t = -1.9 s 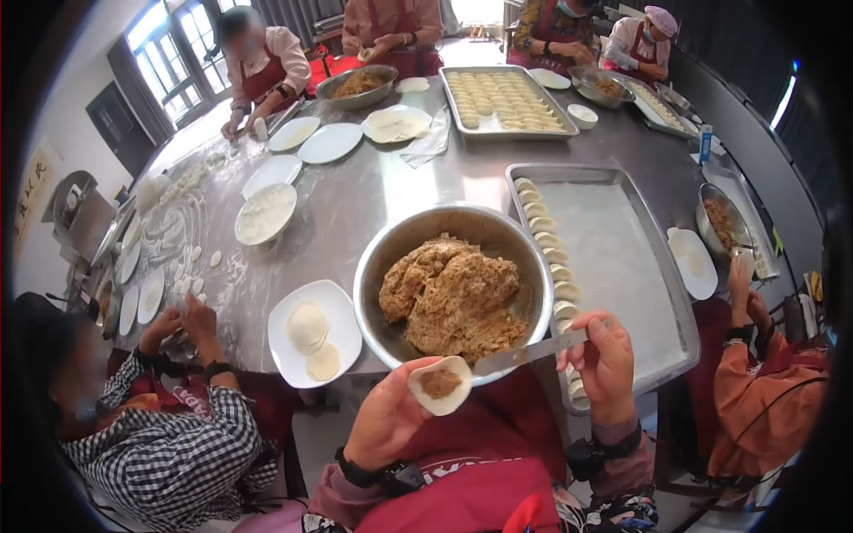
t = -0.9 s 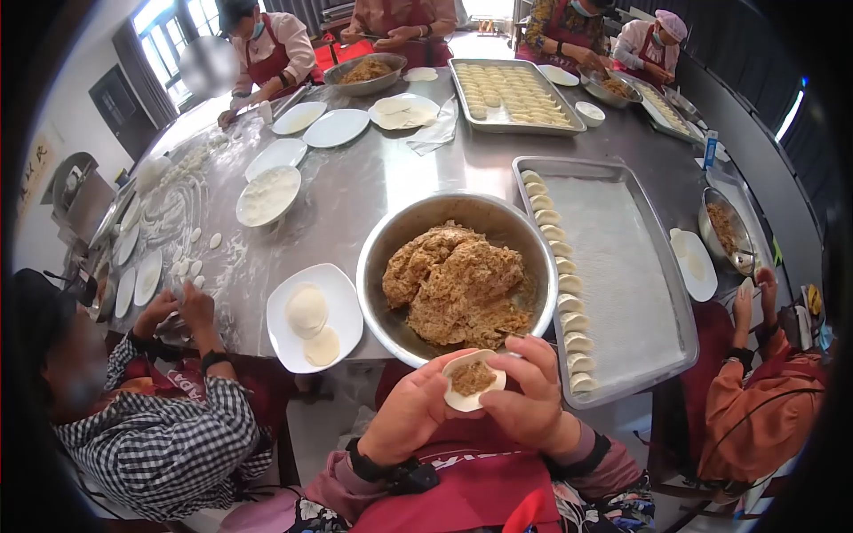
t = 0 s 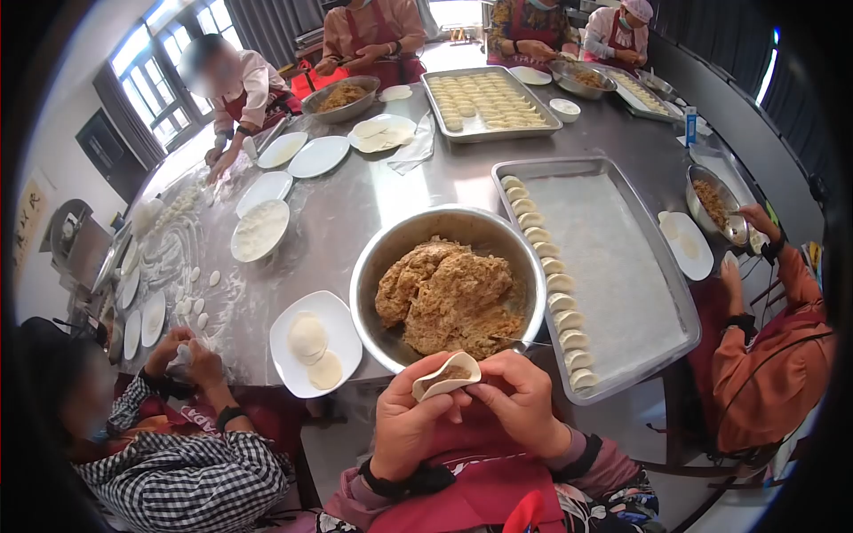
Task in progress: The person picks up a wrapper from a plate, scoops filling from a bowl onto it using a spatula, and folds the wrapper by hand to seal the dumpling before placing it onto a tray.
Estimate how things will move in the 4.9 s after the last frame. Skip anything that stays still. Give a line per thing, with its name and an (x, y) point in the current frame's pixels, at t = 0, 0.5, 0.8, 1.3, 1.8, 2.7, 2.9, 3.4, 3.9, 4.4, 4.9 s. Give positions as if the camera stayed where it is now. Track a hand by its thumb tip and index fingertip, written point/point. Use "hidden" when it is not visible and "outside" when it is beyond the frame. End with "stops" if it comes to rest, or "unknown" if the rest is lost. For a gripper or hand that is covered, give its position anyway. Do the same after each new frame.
white dumpling wrapper with filling: (446, 377) (450, 381) (454, 384) (450, 392) (458, 395) (458, 392) (460, 391) (460, 392) (460, 389) (463, 394) (466, 395)
left hand: (447, 398)/(443, 355) (457, 398)/(453, 360) (462, 396)/(460, 363) (454, 394)/(456, 365) (468, 404)/(469, 373) (464, 402)/(458, 364) (459, 397)/(458, 365) (468, 399)/(460, 358) (467, 399)/(469, 371) (455, 395)/(454, 365) (461, 399)/(465, 372)
right hand: (471, 389)/(473, 368) (470, 386)/(477, 376) (472, 382)/(480, 370) (475, 388)/(475, 378) (473, 389)/(480, 382) (475, 392)/(480, 385) (477, 393)/(482, 386) (474, 392)/(479, 385) (471, 390)/(476, 382) stops

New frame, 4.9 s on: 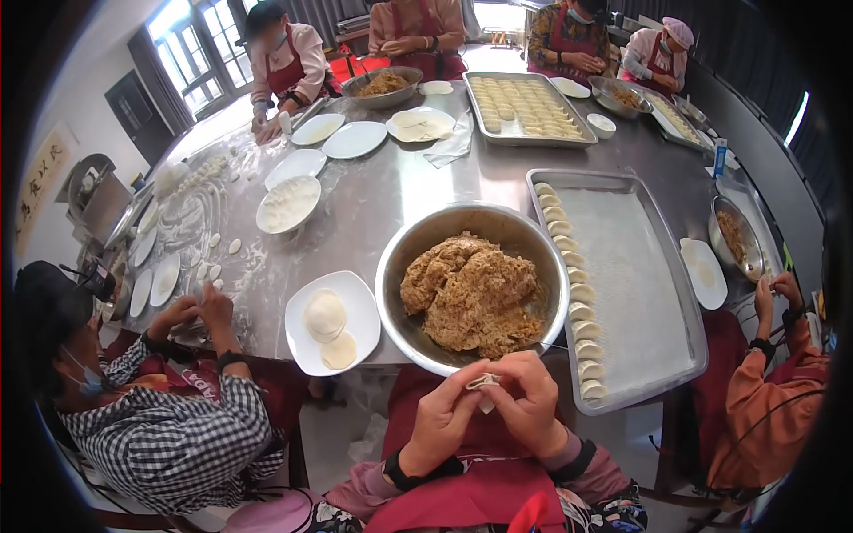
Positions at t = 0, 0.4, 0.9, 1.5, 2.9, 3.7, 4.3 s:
white dumpling wrapper with filling: (484, 388) (479, 390) (495, 390) (496, 391) (505, 388) (518, 383) (505, 385)
left hand: (478, 392)/(485, 365) (473, 389)/(478, 360) (489, 396)/(493, 358) (491, 399)/(475, 346) (489, 397)/(491, 364) (481, 359)/(518, 348) (464, 354)/(510, 354)
right hand: (485, 383)/(494, 374) (483, 384)/(490, 381) (495, 386)/(502, 379) (484, 400)/(476, 374) (498, 388)/(495, 377) (521, 375)/(517, 358) (516, 376)/(511, 354)

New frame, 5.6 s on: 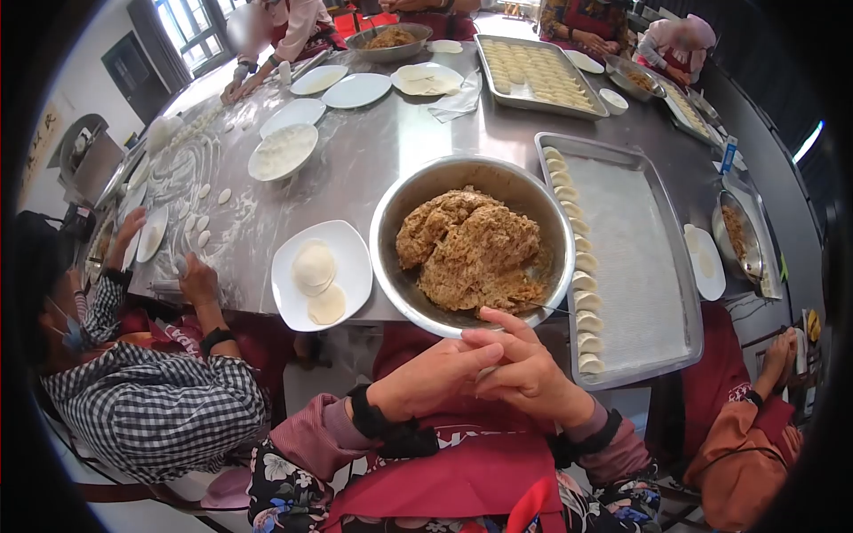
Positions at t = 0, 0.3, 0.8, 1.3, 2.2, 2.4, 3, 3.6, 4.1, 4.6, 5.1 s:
white dumpling wrapper with filling: hidden (488, 377) (493, 378) (520, 373) (565, 375) (650, 330) (631, 352) (620, 361) stops
left hand: (496, 344)/(515, 354) (495, 349)/(514, 356) (489, 349)/(518, 360) (492, 340)/(529, 340) (538, 340)/(554, 328) (435, 313)/(471, 300) (362, 292)/(391, 279) unknown
right hand: (482, 393)/(480, 386) (481, 397)/(480, 395) (494, 389)/(489, 379) (520, 374)/(520, 353) (566, 378)/(571, 350) (643, 340)/(646, 319) (630, 357)/(626, 347) (626, 361)/(625, 351) (626, 358)/(623, 351) (631, 358)/(631, 351) (630, 362)/(635, 360)

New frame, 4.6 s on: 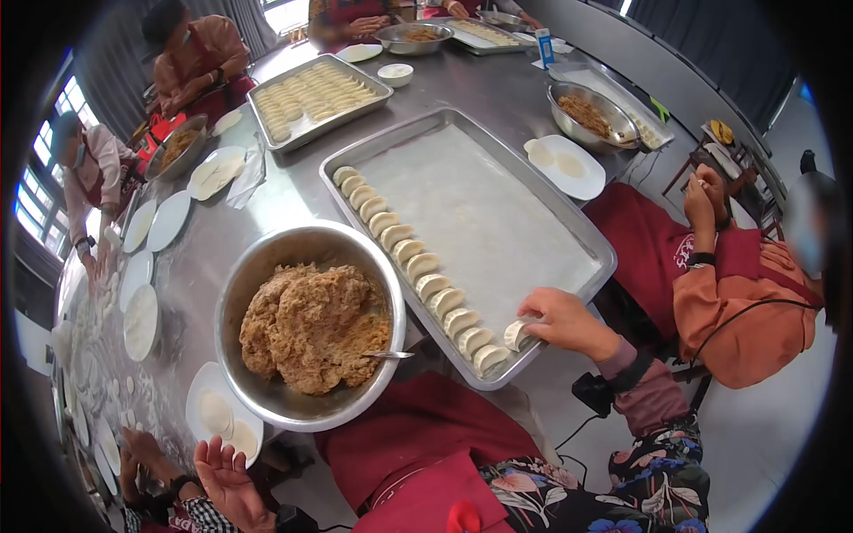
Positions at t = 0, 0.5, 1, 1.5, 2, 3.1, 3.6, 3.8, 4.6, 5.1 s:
flat metal spatula: (386, 354) (386, 354) (386, 354) (386, 354) (401, 351) (396, 323) (383, 346) (380, 343) (353, 355) (332, 422)
white dumpling wrapper with filling: (216, 412) (216, 412) (216, 412) (221, 412) (217, 418) (239, 453) (269, 453) (261, 451) (265, 432) (291, 408)
left hand: (197, 463)/(198, 438) (197, 445)/(192, 438) (218, 417)/(206, 407) (215, 417)/(204, 401) (201, 414)/(197, 410) (231, 459)/(223, 439) (261, 461)/(253, 442) (246, 467)/(246, 442) (235, 462)/(244, 420) (237, 436)/(279, 387)
right hand: (529, 326)/(526, 318) (534, 325)/(539, 319) (467, 379)/(462, 371) (436, 401)/(434, 393) (420, 373)/(410, 341) (404, 314)/(396, 308) (389, 327)/(383, 326) (374, 342)/(366, 343) (394, 333)/(378, 330) (388, 466)/(357, 467)

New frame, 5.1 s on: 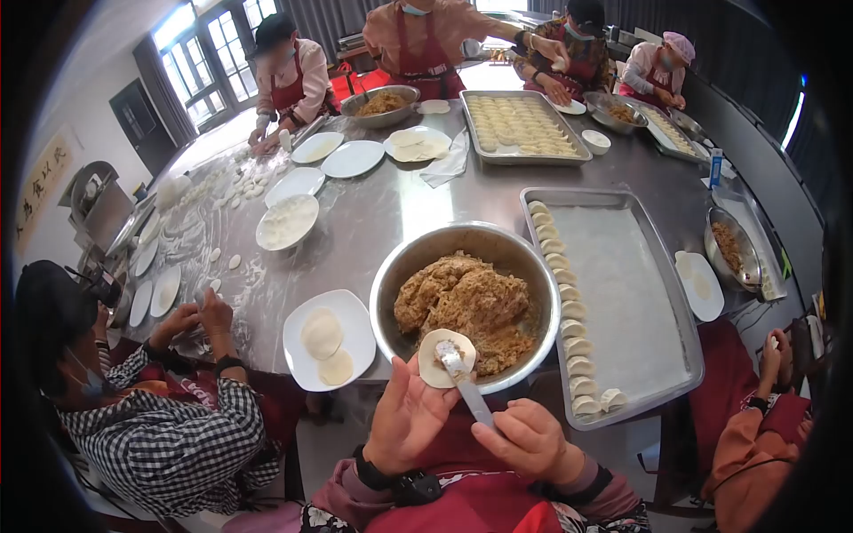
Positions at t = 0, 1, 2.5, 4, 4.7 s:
flat metal spatula: (468, 386) hidden (539, 324) (545, 313) (524, 343)
white dumpling wrapper with filling: (446, 358) (408, 361) (397, 374) hidden (396, 372)
left hand: (393, 355)/(446, 338) (355, 358)/(399, 342) (365, 377)/(389, 357) unknown
right hand: (495, 440)/(481, 427) (550, 386)/(548, 376) (561, 317)/(561, 320) (562, 300)/(564, 305) (560, 329)/(550, 336)

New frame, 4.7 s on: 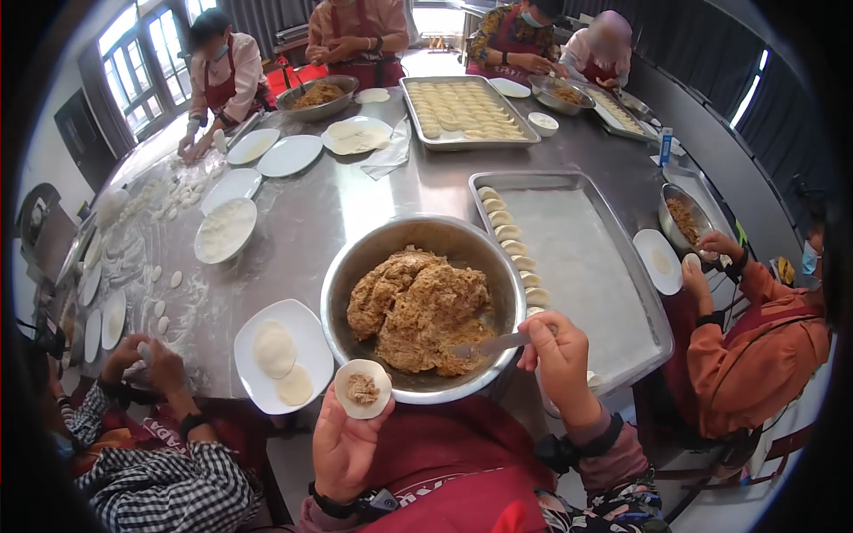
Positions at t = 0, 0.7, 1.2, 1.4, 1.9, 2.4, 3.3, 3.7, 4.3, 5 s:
flat metal spatula: (498, 344) (452, 388) (472, 358) (489, 341) (485, 366) (509, 361) stops
white dumpling wrapper with filling: (363, 389) (405, 377) (399, 378) (390, 381) (422, 397) (438, 398) (439, 406) (446, 401) stops
left hand: (329, 399)/(350, 370) (349, 378)/(398, 351) (349, 379)/(393, 351) (342, 382)/(381, 356) (371, 392)/(418, 369) (426, 412)/(436, 375) (439, 428)/(427, 379) (450, 419)/(442, 379) (453, 417)/(449, 387) (448, 411)/(448, 382)
right hand: (534, 324)/(523, 332) (508, 413)/(500, 404) (553, 372)/(537, 365) (547, 339)/(534, 336) (503, 391)/(511, 373) (458, 412)/(465, 406) (466, 412)/(461, 400) (469, 411)/(475, 390) (470, 404)/(477, 390) (469, 409)/(474, 400)

